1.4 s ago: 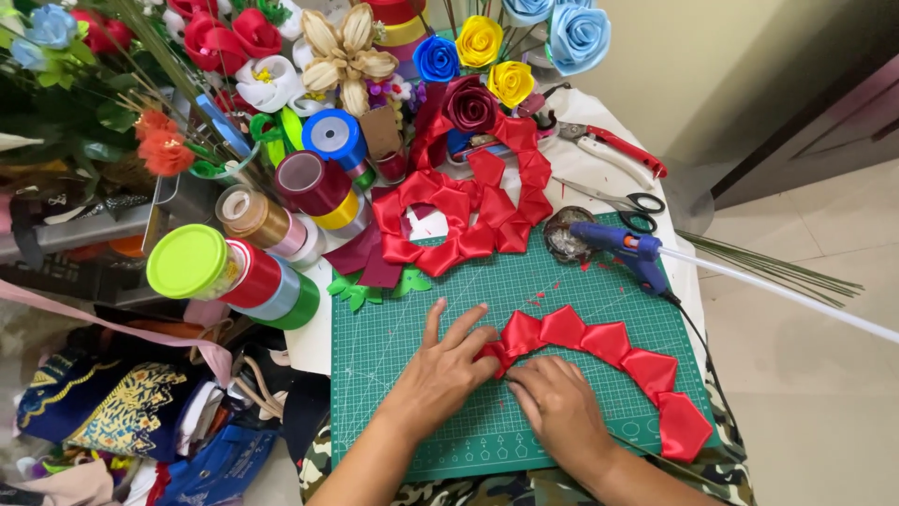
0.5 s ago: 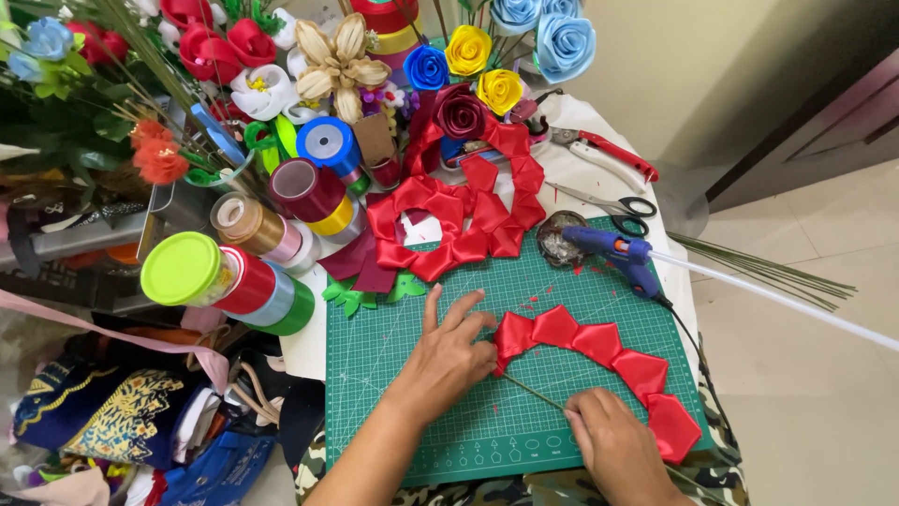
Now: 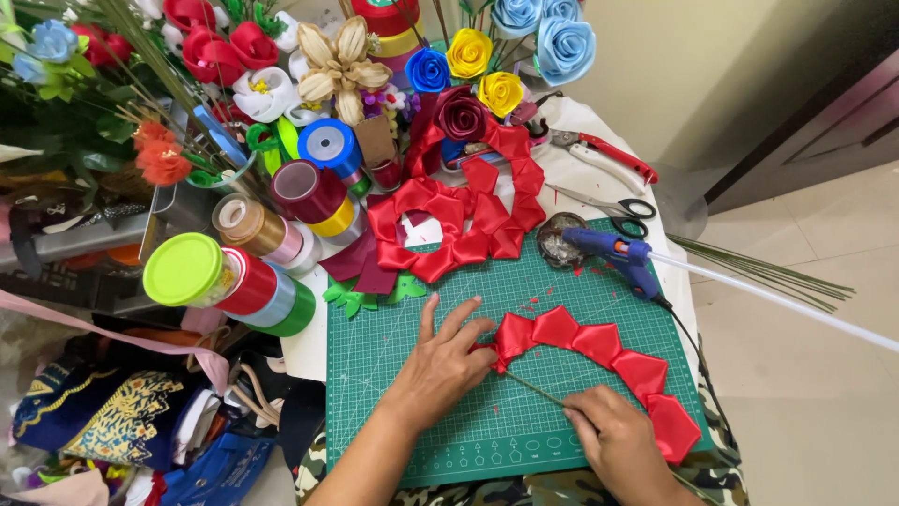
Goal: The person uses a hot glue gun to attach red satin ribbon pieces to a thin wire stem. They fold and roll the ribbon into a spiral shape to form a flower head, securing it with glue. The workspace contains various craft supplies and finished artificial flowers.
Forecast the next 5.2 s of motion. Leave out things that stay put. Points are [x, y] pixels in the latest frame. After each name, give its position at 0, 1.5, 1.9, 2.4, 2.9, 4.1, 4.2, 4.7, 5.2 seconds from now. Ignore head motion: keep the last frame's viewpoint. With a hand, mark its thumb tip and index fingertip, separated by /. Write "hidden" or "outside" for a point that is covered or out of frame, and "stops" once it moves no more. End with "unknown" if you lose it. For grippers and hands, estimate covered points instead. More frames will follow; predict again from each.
red satin ribbon petal strip: [579, 336] [579, 337] [581, 336] [582, 334] [583, 334] [564, 346] stops
thin green wire stem: [559, 403] [560, 415] [560, 414] [560, 410] [560, 410] [577, 419] [578, 419] [576, 417] [623, 417]
left hand: [486, 365]/[483, 365] [483, 391]/[480, 386] [480, 380]/[482, 373] [491, 374]/[485, 371] [494, 352]/[490, 357] [498, 411]/[507, 411] [500, 415]/[510, 411] [502, 416]/[502, 415] [512, 417]/[501, 412]
right hand: [567, 415]/[564, 401] [570, 421]/[565, 416] [570, 427]/[562, 417] [569, 420]/[561, 410] [572, 419]/[562, 408] [590, 422]/[580, 416] [588, 422]/[580, 416] [586, 423]/[578, 413] [514, 421]/[516, 412]

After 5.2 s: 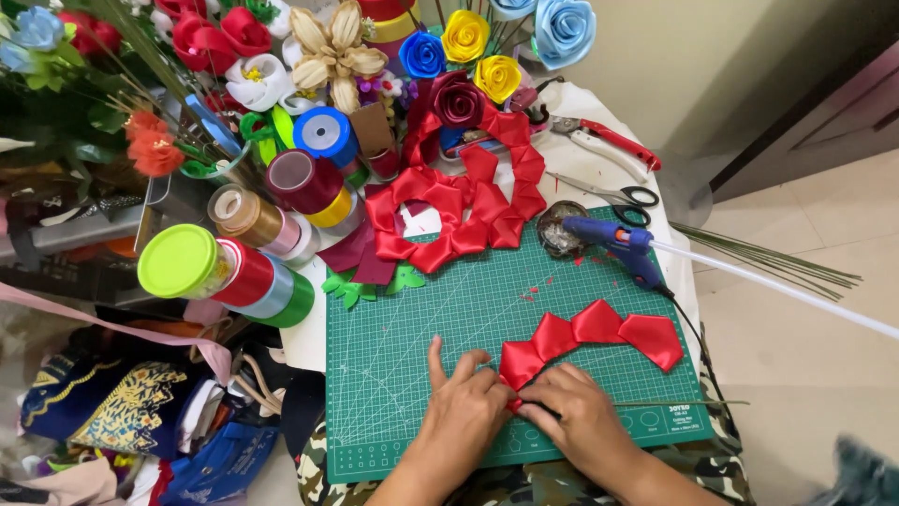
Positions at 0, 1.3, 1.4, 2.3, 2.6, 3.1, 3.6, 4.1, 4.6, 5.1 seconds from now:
red satin ribbon petal strip: [565, 335] [556, 336] [556, 336] [557, 335] [557, 332] [550, 341] [545, 343] [538, 337] stops
thin green wire stem: [627, 405] [634, 417] [628, 416] [638, 423] [555, 408] [542, 413] [542, 417] [533, 414] [535, 410] [584, 426]
left hand: [515, 405]/[503, 401] [483, 418]/[461, 370] [480, 415]/[458, 372] [475, 397]/[471, 362] [492, 415]/[453, 364] [525, 411]/[508, 382] [517, 407]/[500, 381] [503, 399]/[492, 379] [495, 398]/[481, 384] [484, 399]/[470, 360]
right hand: [517, 409]/[519, 400] [527, 422]/[528, 396] [518, 422]/[521, 398] [535, 418]/[534, 388] [554, 410]/[560, 412] [548, 426]/[538, 405] [548, 426]/[539, 413] [545, 425]/[532, 410] [542, 419]/[530, 406] [614, 267]/[625, 250]

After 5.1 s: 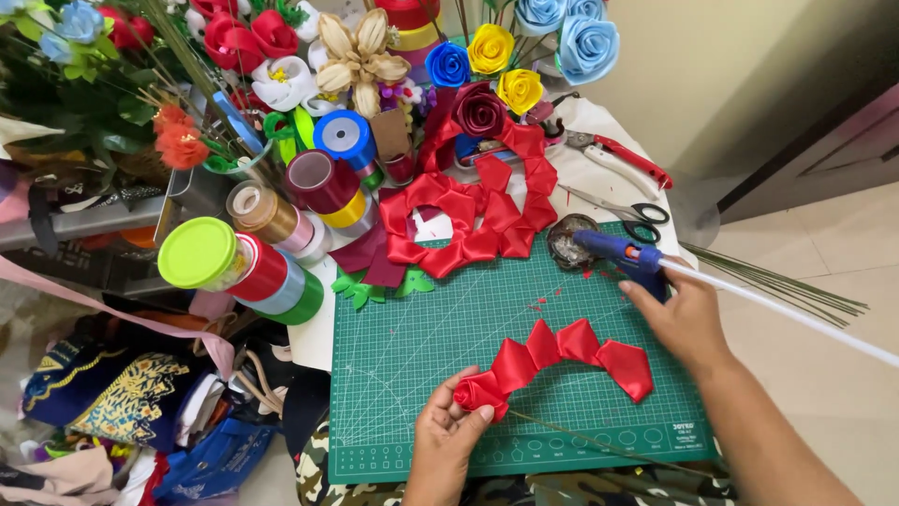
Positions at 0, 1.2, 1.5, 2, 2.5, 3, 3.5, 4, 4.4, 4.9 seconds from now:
red satin ribbon petal strip: [542, 347] [545, 351] [544, 351] [540, 350] [537, 349] [535, 350] [532, 351] [531, 351] [527, 352] [515, 346]
thin green wire stem: [590, 440] [567, 448] [568, 448] [568, 442] stops
blue hot glue gun: [629, 257] [596, 441] [602, 440] [602, 432] [615, 421] [621, 414] [619, 408] [616, 401] [616, 396] [624, 396]
left hand: [490, 407]/[477, 368] [501, 420]/[480, 368] [500, 419]/[480, 369] [499, 417]/[480, 372] [496, 417]/[478, 372] [489, 416]/[471, 374] [488, 419]/[470, 375] [486, 418]/[469, 374] [486, 419]/[467, 375] [469, 410]/[450, 371]
right hand: [624, 283]/[635, 267] [592, 462]/[591, 440] [598, 461]/[598, 440] [598, 453]/[599, 432] [610, 444]/[615, 418] [617, 435]/[620, 426] [617, 432]/[617, 404] [617, 427]/[616, 434] [615, 418]/[611, 421] [625, 421]/[627, 431]

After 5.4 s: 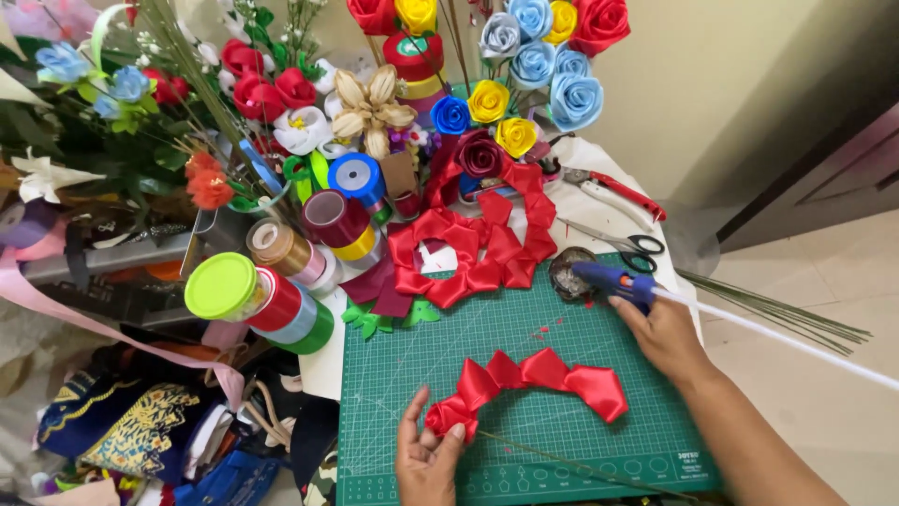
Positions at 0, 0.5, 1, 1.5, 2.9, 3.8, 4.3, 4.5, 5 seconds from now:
red satin ribbon petal strip: [506, 372] [504, 370] [523, 378] [533, 384] [514, 374] [514, 383] [509, 394] stops
thin green wire stem: [576, 465] [574, 458] [549, 452] [562, 467] [565, 462] [562, 466] [556, 474] stops
left hand: [461, 428]/[422, 391] [462, 423]/[438, 390] [428, 413]/[451, 386] [485, 365]/[474, 401] [493, 471]/[508, 417] [486, 429]/[497, 422] [486, 389]/[497, 415] [492, 398]/[471, 435] [484, 405]/[447, 430]
right hand: [616, 299]/[620, 291] [649, 401]/[650, 405] [559, 468]/[553, 449] [572, 481]/[564, 462] [577, 476]/[568, 455] [572, 479]/[564, 463] [568, 483]/[557, 469] [563, 487]/[553, 474] [570, 481]/[555, 471]

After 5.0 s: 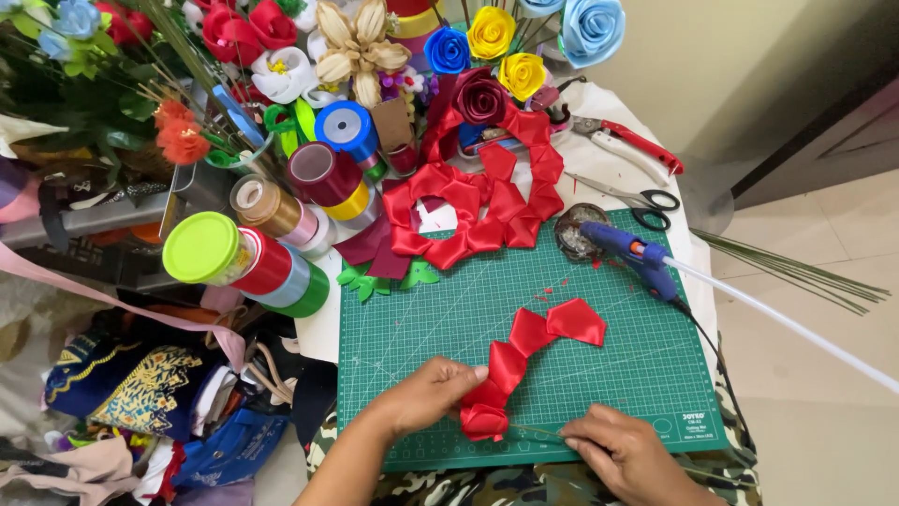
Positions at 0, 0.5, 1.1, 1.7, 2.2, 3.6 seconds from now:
thin green wire stem: [559, 434] [563, 435] [566, 431] [568, 436] [536, 409] [647, 411]
left hand: [488, 368]/[449, 394] [479, 377]/[466, 416] [504, 445]/[517, 395] [515, 441]/[512, 410] [513, 398]/[507, 387] [530, 423]/[526, 394]
right hand: [575, 441]/[560, 432] [577, 442]/[563, 434] [581, 437]/[566, 429] [581, 443]/[565, 433] [544, 433]/[530, 415] [536, 407]/[535, 401]

